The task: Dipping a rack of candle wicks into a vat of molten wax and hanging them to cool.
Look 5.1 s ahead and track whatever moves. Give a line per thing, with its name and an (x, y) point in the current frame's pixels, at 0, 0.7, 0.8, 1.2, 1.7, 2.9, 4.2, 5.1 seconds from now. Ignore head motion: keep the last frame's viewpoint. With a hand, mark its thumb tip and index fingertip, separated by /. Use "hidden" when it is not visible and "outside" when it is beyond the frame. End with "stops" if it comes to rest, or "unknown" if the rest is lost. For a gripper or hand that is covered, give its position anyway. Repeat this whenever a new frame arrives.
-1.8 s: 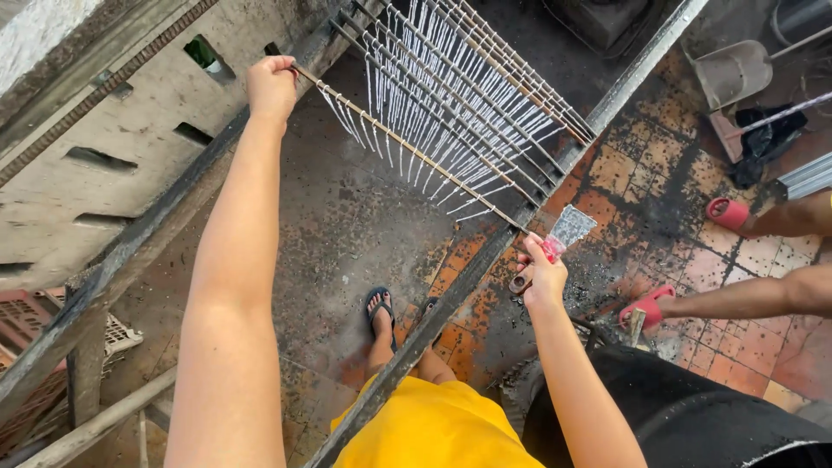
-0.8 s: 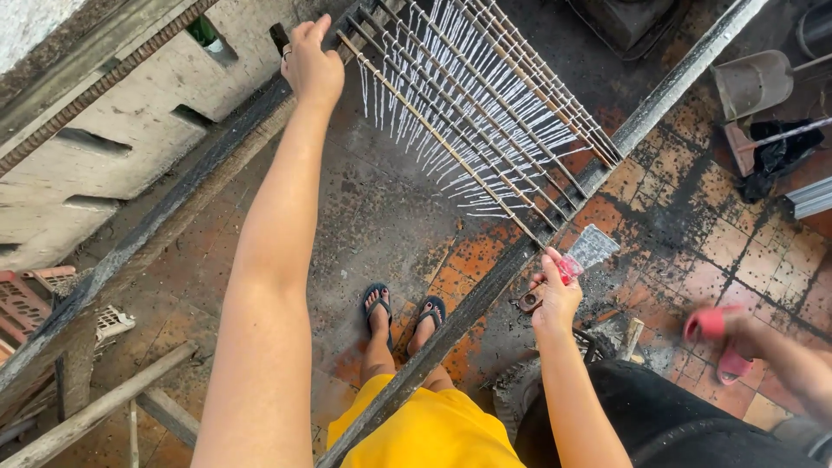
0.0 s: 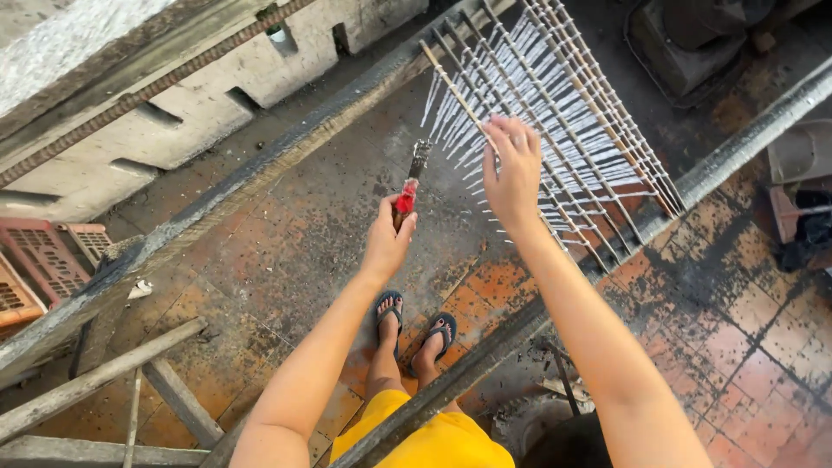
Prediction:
metal scraper with red and wooden handle: (410, 191) (378, 189) (386, 174) (400, 140) (408, 145) (391, 266) (402, 269) (474, 255)
left hand: (414, 215)/(405, 201) (383, 204)/(378, 197) (391, 188)/(385, 175) (404, 152)/(395, 138) (411, 158)/(405, 149) (397, 282)/(388, 271) (411, 286)/(401, 271) (478, 274)/(463, 261)
right hand: (488, 146)/(483, 127) (457, 105)/(437, 74) (456, 106)/(438, 71) (454, 103)/(438, 76) (464, 105)/(443, 78) (552, 231)/(547, 210) (547, 195)/(541, 170) (587, 393)/(587, 378)

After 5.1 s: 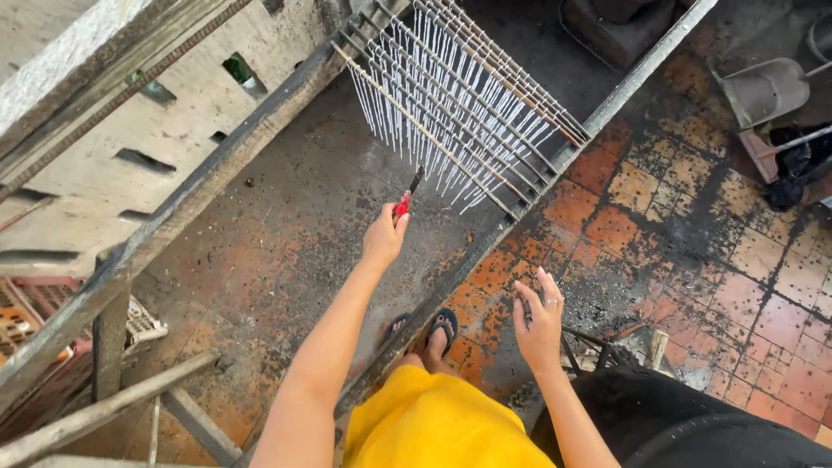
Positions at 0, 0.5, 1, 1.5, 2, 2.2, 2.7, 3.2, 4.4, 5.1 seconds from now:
metal scraper with red and wooden handle: (404, 202) (412, 197) (366, 259) outside outside outside outside outside outside outside
left hand: (408, 215)/(398, 210) (411, 204)/(404, 200) (359, 268)/(362, 280) outside outside outside outside outside outside outside
right hand: (520, 300)/(515, 284) (480, 276)/(477, 258) (476, 376)/(474, 351) outside outside outside outside outside outside outside

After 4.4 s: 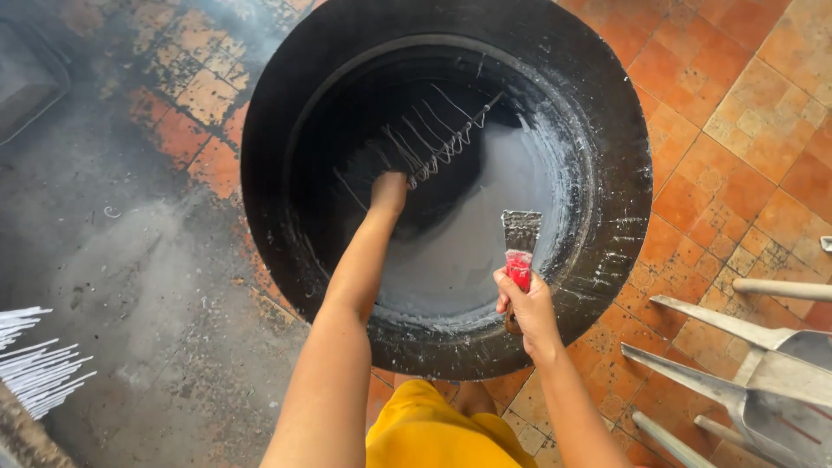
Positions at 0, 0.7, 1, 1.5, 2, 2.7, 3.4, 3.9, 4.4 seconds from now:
metal scraper with red and wooden handle: (519, 266) (528, 261) (528, 262) (525, 261) (525, 269) (593, 154) (621, 200) (580, 221) (567, 236)
wooden rod with hanging white wicks: (432, 162) (427, 163) (434, 162) (428, 161) (425, 166) (451, 188) (501, 268) (494, 293) (483, 297)
left hand: (408, 186)/(404, 186) (404, 184)/(400, 183) (410, 184)/(407, 183) (406, 185)/(402, 183) (400, 190)/(397, 189) (397, 188)/(399, 187) (447, 270)/(444, 279) (441, 303)/(442, 302) (488, 301)/(484, 282)
right hand: (497, 275)/(499, 276) (506, 268)/(508, 270) (506, 269)/(509, 270) (504, 267)/(507, 271) (500, 277)/(507, 285) (573, 174)/(568, 160) (616, 220)/(617, 210) (577, 250)/(579, 222) (568, 266)/(571, 234)

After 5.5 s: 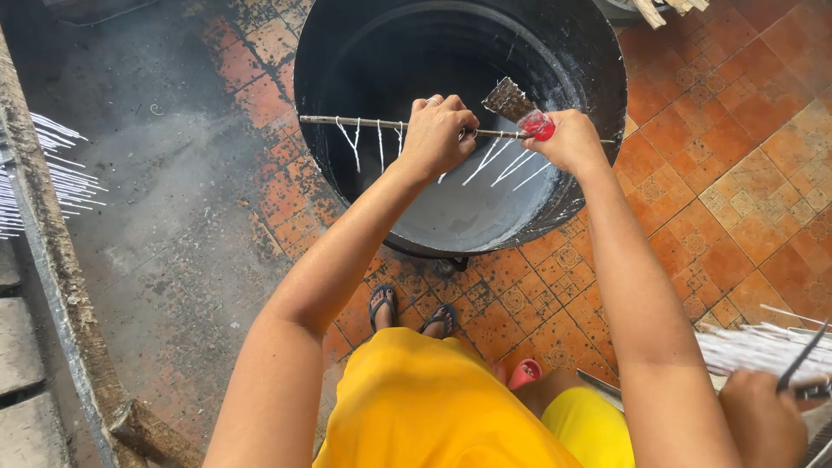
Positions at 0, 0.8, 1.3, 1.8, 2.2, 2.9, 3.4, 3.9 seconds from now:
metal scraper with red and wooden handle: (533, 122) (535, 122) (541, 121) (540, 121) (548, 119) (556, 117) (556, 111) (482, 145)
wooden rod with hanging white wicks: (458, 131) (461, 134) (463, 132) (464, 132) (465, 133) (464, 129) (479, 126) (489, 106)
left hand: (468, 141)/(473, 130) (450, 124)/(447, 120) (446, 121)/(444, 118) (444, 132)/(442, 133) (406, 105)/(406, 99) (355, 127)/(362, 120) (362, 129)/(363, 122) (371, 123)/(367, 121)
right hand: (528, 148)/(535, 133) (523, 142)/(534, 138) (528, 142)/(541, 138) (527, 142)/(539, 141) (535, 140)/(549, 137) (541, 139)/(555, 136) (545, 137)/(557, 118) (454, 151)/(460, 142)

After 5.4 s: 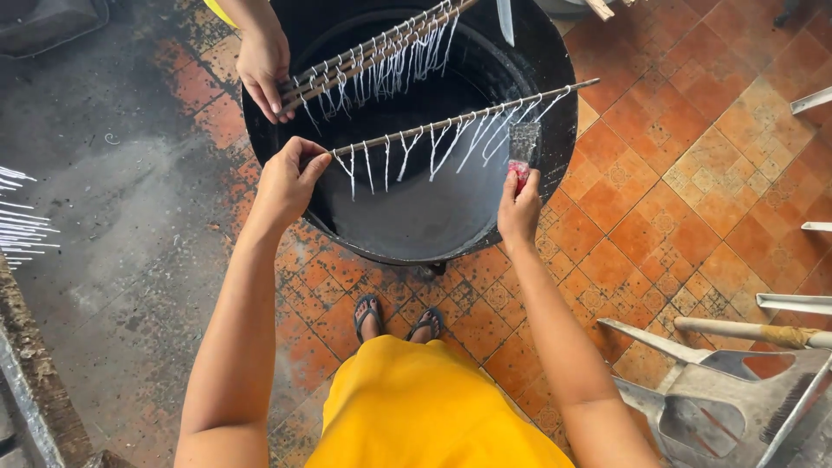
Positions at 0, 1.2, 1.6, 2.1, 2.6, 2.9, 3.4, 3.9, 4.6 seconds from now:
metal scraper with red and wooden handle: (519, 170) (542, 164) (500, 168) (526, 174) (498, 159) (479, 179) (484, 174) (461, 201) (506, 160)
wooden rod with hanging white wicks: (452, 122) (491, 85) (489, 88) (493, 83) (491, 89) (493, 84) (495, 86) (506, 92) (498, 105)
left hand: (325, 157)/(324, 156) (323, 138)/(321, 141) (320, 143)/(318, 144) (329, 141)/(327, 142) (334, 148)/(331, 150) (331, 147)/(331, 150) (334, 149)/(332, 150) (344, 153)/(343, 155) (348, 163)/(348, 165)
right hand: (510, 173)/(515, 176) (535, 170)/(540, 172) (494, 177)/(506, 177) (520, 184)/(526, 189) (491, 165)/(500, 172) (476, 187)/(488, 190) (483, 180)/(487, 186) (458, 209)/(473, 208) (500, 165)/(503, 170)

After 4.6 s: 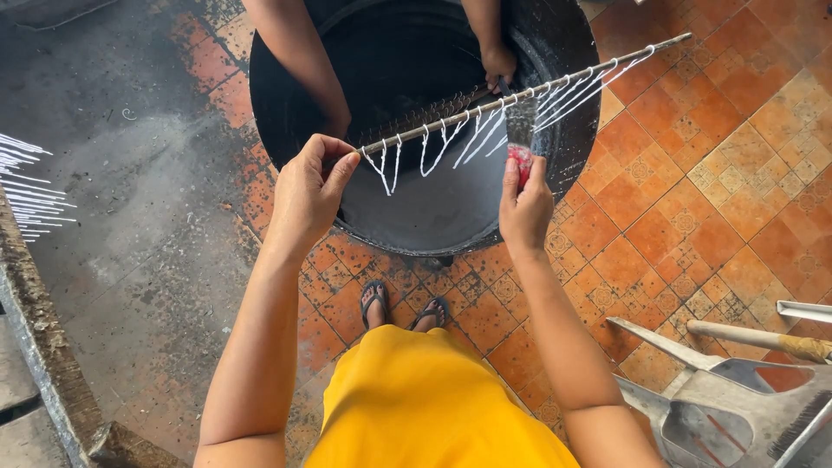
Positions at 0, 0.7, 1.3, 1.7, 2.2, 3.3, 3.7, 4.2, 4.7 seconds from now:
metal scraper with red and wooden handle: (519, 156) (474, 191) (500, 168) (466, 189) (485, 201) (450, 207) (447, 214) (408, 194) (419, 217)
wooden rod with hanging white wicks: (512, 99) (513, 92) (509, 103) (518, 103) (515, 99) (524, 89) (512, 84) (509, 76) (498, 82)
right hand: (512, 162)/(515, 167) (472, 198)/(485, 199) (491, 178)/(499, 179) (462, 199)/(477, 200) (479, 210)/(496, 213) (450, 214)/(463, 213) (447, 227)/(460, 223) (405, 202)/(417, 194) (420, 224)/(429, 216)

